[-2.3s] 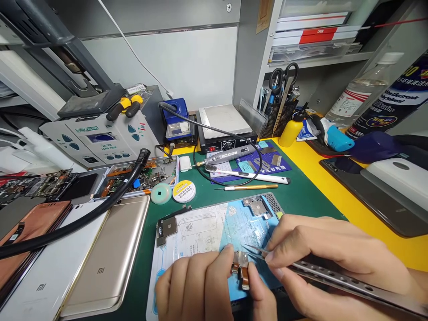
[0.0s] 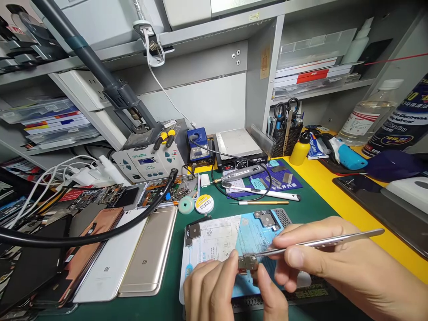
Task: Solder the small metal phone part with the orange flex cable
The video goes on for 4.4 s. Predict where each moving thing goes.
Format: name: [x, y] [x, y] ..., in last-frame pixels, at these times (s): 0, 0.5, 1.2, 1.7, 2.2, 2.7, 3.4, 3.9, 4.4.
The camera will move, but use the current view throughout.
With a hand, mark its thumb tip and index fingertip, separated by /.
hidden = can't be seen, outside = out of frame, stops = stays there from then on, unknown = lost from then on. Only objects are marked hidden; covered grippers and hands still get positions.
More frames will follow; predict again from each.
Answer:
metal tweezers: [314, 243] [343, 259] [344, 284] [342, 286] [321, 292] [318, 244] [319, 238] [325, 245] [323, 247]
right hand: [283, 257]/[272, 256] [281, 270]/[274, 263] [284, 276]/[272, 271] [282, 271]/[266, 266] [289, 287]/[264, 271] [269, 255]/[272, 262] [272, 253]/[277, 261] [269, 252]/[269, 257] [275, 268]/[272, 259]

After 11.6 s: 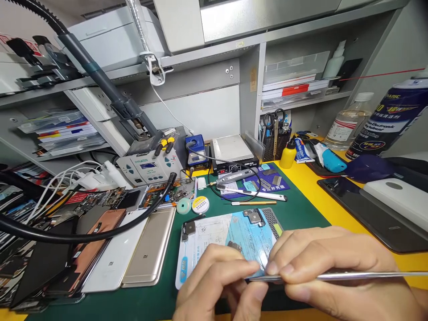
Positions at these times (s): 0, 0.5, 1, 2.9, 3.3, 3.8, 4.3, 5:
metal tweezers: [338, 276] [327, 280] [289, 254] [236, 226] [235, 232] [237, 234] [237, 233] [240, 225]
right hand: [283, 293]/[282, 291] [279, 306]/[267, 299] [269, 271]/[264, 259] [246, 228]/[238, 230] [247, 235]/[234, 237] [252, 239]/[237, 239] [256, 240]/[240, 240] [247, 227]/[245, 229]

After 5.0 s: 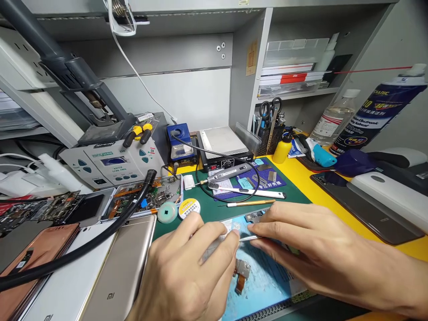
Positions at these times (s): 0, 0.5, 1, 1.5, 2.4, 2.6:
left hand: [224, 246]/[238, 241] [227, 249]/[243, 234] [230, 247]/[243, 233] [229, 243]/[244, 239] [213, 226]/[226, 235] [225, 239]/[238, 236]
right hand: [262, 241]/[257, 242] [259, 244]/[256, 248] [250, 253]/[257, 268] [250, 256]/[269, 272] [250, 255]/[272, 272] [247, 253]/[264, 270]

